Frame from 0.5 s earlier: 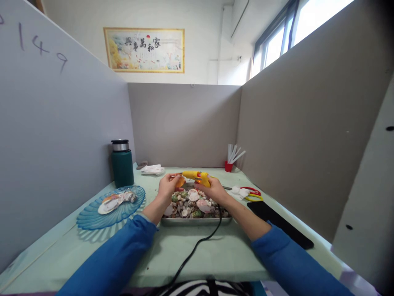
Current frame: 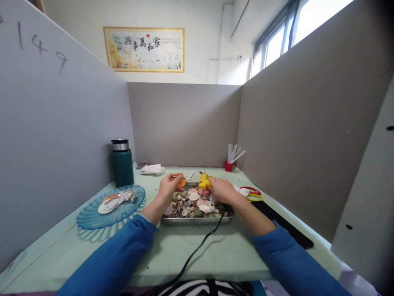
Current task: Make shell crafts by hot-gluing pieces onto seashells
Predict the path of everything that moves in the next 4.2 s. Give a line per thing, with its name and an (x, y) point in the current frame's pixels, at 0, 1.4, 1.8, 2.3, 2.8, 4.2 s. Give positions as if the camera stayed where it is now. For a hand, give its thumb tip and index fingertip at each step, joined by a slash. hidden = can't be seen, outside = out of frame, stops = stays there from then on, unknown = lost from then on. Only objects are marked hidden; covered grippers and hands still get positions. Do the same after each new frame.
orange scallop shell: (181, 182) (190, 188) (190, 187) (190, 187) (190, 188) (193, 191)
yellow hot glue gun: (204, 182) (200, 191) (200, 191) (200, 191) (200, 191) hidden
left hand: (183, 176)/(181, 175) (193, 180)/(192, 183) (191, 177)/(193, 182) (191, 177)/(193, 182) (191, 178)/(191, 183) (197, 186)/(194, 184)
right hand: (209, 189)/(208, 184) (198, 181)/(199, 189) (198, 182)/(200, 190) (198, 183)/(199, 190) (198, 183)/(199, 190) (199, 183)/(197, 187)

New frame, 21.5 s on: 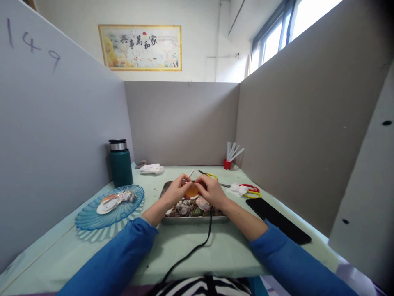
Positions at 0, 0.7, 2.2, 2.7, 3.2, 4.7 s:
left hand: (194, 182)/(191, 182) (195, 183)/(191, 185) (193, 182)/(191, 184) (195, 183)/(195, 180) (195, 183)/(197, 185) (197, 185)/(200, 185)
right hand: (196, 184)/(196, 186) (194, 188)/(195, 187) (195, 184)/(194, 185) (197, 181)/(198, 184) (196, 181)/(196, 183) (198, 182)/(190, 180)

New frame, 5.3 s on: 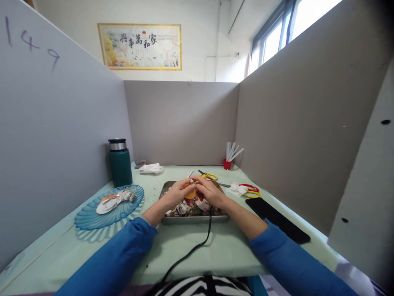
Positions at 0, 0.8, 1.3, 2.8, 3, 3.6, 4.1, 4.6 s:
left hand: (197, 186)/(202, 185) (193, 180)/(196, 180) (193, 180)/(193, 179) (193, 182)/(191, 181) (194, 183)/(192, 182) (195, 182)/(193, 181) (192, 178)/(190, 180) (194, 181)/(192, 178)
right hand: (196, 185)/(189, 181) (195, 184)/(197, 187) (195, 184)/(195, 182) (196, 184)/(194, 182) (196, 185)/(194, 184) (196, 183)/(195, 184) (195, 183)/(195, 180) (196, 183)/(195, 180)

